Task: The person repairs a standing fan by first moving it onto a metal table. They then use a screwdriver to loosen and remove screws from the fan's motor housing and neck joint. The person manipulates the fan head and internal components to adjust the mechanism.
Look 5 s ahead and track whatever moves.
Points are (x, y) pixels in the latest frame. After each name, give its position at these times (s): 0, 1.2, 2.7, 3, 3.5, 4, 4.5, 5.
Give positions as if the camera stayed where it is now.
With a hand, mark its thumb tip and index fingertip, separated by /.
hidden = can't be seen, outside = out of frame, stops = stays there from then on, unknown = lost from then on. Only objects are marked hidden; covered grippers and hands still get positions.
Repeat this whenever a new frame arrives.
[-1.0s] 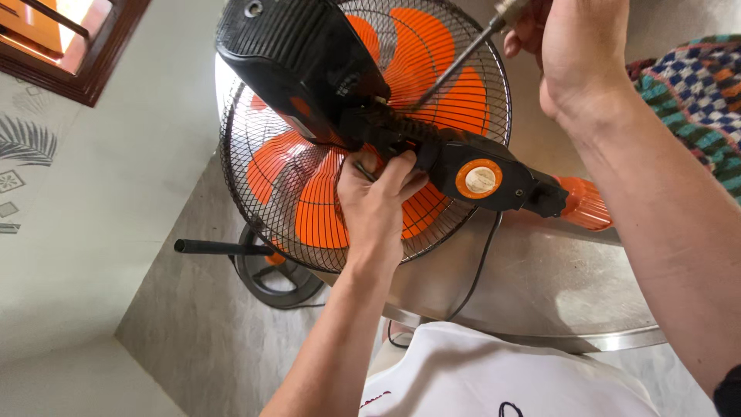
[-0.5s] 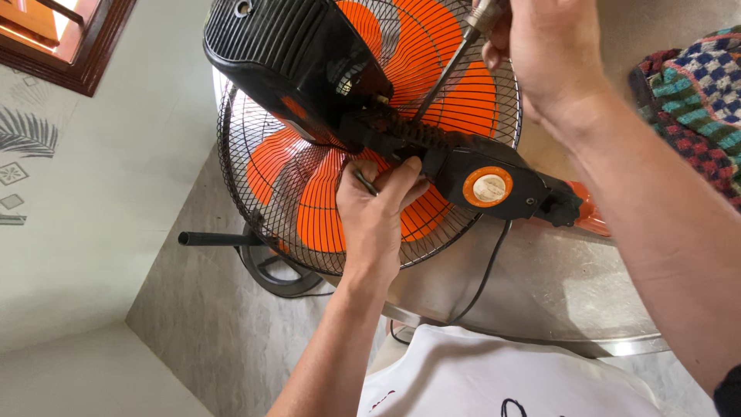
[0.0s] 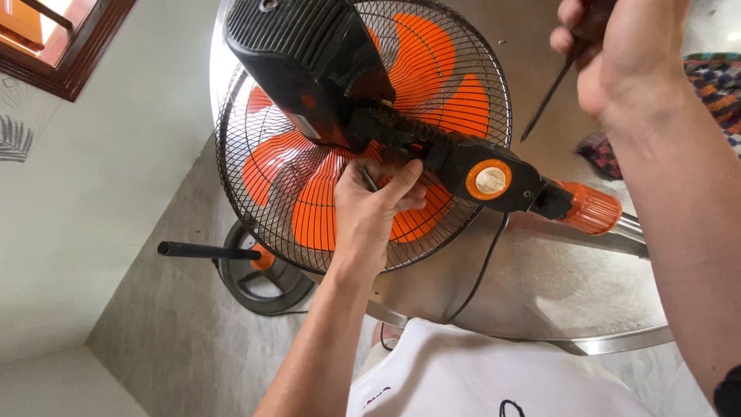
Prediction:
black and orange fan: (359, 125) (340, 152) (328, 174) (331, 165) (336, 161) (335, 168) (331, 162) (340, 171)
screwdriver with translucent handle: hidden (521, 90) (536, 100) (526, 137) (526, 170) (532, 124) (627, 42) hidden
short metal pin: (368, 177) hidden (393, 207) (392, 207) (393, 204) (399, 208) (389, 213) (394, 216)
left hand: (417, 163)/(396, 165) (411, 154)/(392, 167) (445, 197)/(437, 185) (440, 201)/(427, 179) (439, 199)/(429, 181) (450, 199)/(443, 186) (420, 198)/(405, 216) (369, 186)/(400, 182)

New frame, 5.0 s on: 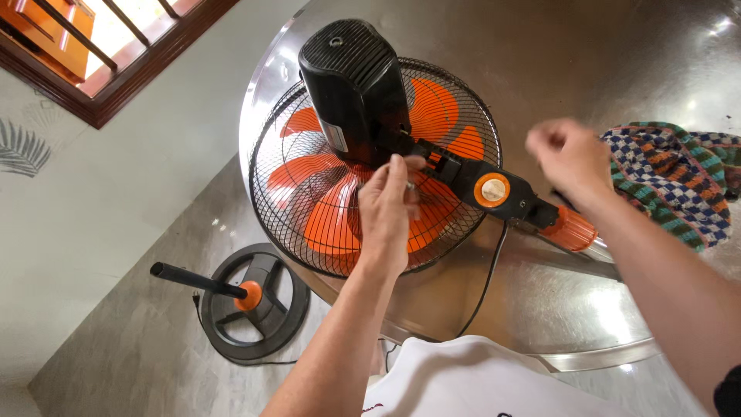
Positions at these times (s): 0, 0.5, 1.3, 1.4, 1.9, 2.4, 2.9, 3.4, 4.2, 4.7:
black and orange fan: (373, 145) (367, 143) (363, 145) (363, 145) (357, 146) (357, 143) (357, 143) (370, 140) (377, 149) (376, 148)
short metal pin: (410, 188) hidden hidden hidden hidden hidden (514, 154) (522, 186) (520, 192) (536, 192)
left hand: (394, 158)/(417, 162) (420, 170)/(415, 174) (418, 173)/(423, 167) (417, 175)/(422, 168) (417, 177)/(423, 171) (419, 173)/(425, 168) (419, 169)/(424, 175) (397, 149)/(393, 156) (426, 174)/(430, 179) (431, 177)/(431, 182)
right hand: (530, 130)/(538, 126) (433, 189)/(433, 169) (435, 163)/(436, 151) (438, 164)/(437, 153) (431, 152)/(438, 150) (436, 149)/(440, 152) (529, 137)/(522, 160) (528, 167)/(525, 189) (526, 176)/(532, 183) (544, 178)/(538, 189)

